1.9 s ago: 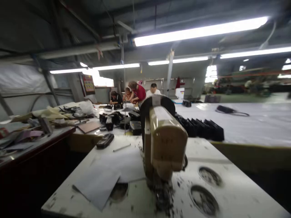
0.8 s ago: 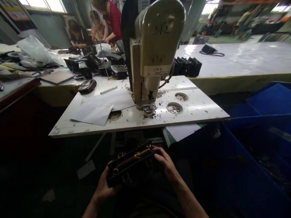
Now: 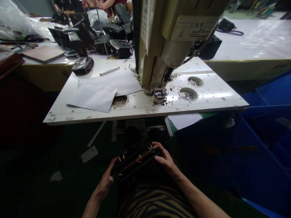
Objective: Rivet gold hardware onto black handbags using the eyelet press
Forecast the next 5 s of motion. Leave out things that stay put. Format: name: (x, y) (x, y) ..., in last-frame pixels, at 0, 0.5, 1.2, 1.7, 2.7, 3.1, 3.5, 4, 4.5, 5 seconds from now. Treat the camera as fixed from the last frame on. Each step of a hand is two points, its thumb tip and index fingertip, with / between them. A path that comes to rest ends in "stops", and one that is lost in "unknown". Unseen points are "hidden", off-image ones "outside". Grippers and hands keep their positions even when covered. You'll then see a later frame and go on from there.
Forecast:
black handbag with gold hardware: (135, 164) (141, 168) (136, 164) (155, 161) (165, 155) (168, 157) (170, 153) (172, 151) (166, 151) (163, 152)
left hand: (111, 176)/(118, 157) (120, 176)/(123, 161) (119, 171)/(120, 160) (136, 168)/(138, 155) (150, 153)/(153, 145) (154, 154)/(157, 147) (166, 157)/(176, 155) (164, 153)/(169, 151) (162, 155)/(166, 150) (155, 151)/(160, 149)
right hand: (156, 157)/(153, 150) (162, 167)/(161, 156) (156, 156)/(156, 148) unknown

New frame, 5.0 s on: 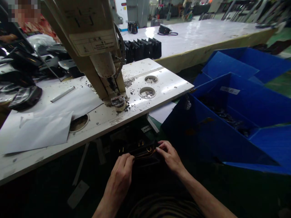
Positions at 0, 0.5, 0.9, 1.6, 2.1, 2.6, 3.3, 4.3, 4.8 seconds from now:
black handbag with gold hardware: (140, 159) (139, 160) (137, 160) (137, 165) (133, 173) (136, 165) (137, 158) (141, 163) (147, 151)
left hand: (131, 163)/(135, 158) (130, 166)/(133, 165) (128, 169)/(128, 167) (127, 167)/(129, 166) (108, 179)/(110, 178) (112, 173)/(115, 170) (126, 156)/(126, 145) (134, 144)/(132, 147) (137, 144)/(136, 146)
right hand: (157, 147)/(159, 151) (158, 149)/(160, 153) (158, 148)/(161, 152) (146, 157)/(142, 150) (149, 160)/(145, 154) (151, 155)/(147, 150) (153, 153)/(149, 142) (155, 143)/(151, 135) (154, 139)/(160, 120)

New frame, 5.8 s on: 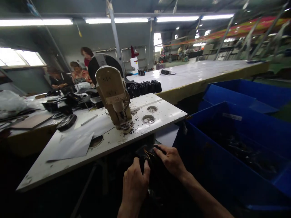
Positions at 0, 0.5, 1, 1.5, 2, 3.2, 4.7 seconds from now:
black handbag with gold hardware: (152, 177) (155, 183) (149, 178) (133, 187) (111, 189) (131, 179) (139, 179)
left hand: (146, 162)/(143, 167) (144, 165)/(143, 171) (135, 158)/(138, 155) (126, 165)/(131, 170) (108, 166)/(115, 167) (122, 178)/(124, 166) (131, 158)/(132, 156)
right hand: (155, 148)/(152, 149) (150, 150)/(152, 156) (146, 154)/(145, 157) (128, 158)/(128, 162) (117, 173)/(117, 165) (133, 161)/(126, 157) (146, 158)/(138, 148)

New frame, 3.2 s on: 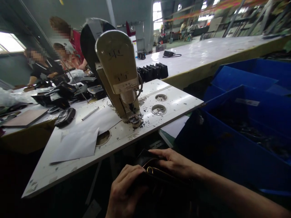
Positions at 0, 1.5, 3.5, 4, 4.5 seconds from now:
black handbag with gold hardware: (157, 187) (169, 189) hidden (137, 144) (138, 156)
left hand: (144, 185)/(146, 172) (156, 164)/(154, 158) unknown
right hand: (155, 163)/(144, 158) (173, 161)/(159, 148) unknown

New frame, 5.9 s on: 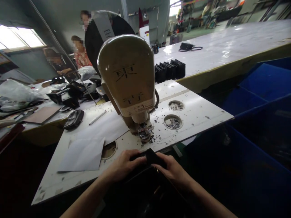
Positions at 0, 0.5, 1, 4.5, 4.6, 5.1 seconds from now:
black handbag with gold hardware: (145, 187) (161, 199) (161, 203) (197, 135) (208, 140) (212, 151)
left hand: (147, 157)/(145, 162) (161, 171)/(158, 170) (158, 172)/(156, 172) (187, 118)/(184, 123) (190, 118)/(187, 122) (188, 122)/(186, 128)
right hand: (151, 165)/(148, 161) (168, 169)/(160, 166) (171, 186)/(159, 169) (215, 141)/(220, 131) (226, 141)/(229, 133) (224, 150)/(224, 142)

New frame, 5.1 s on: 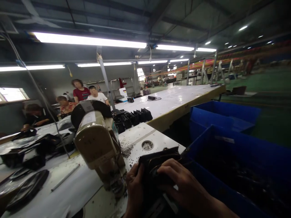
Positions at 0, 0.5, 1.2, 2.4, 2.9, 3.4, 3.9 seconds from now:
black handbag with gold hardware: (159, 187) outside outside outside outside outside outside
left hand: (144, 164)/(146, 169) (138, 209)/(141, 215) outside outside outside outside (112, 201)/(111, 205)
right hand: (163, 183)/(158, 176) outside/(143, 205) outside outside outside outside (113, 202)/outside

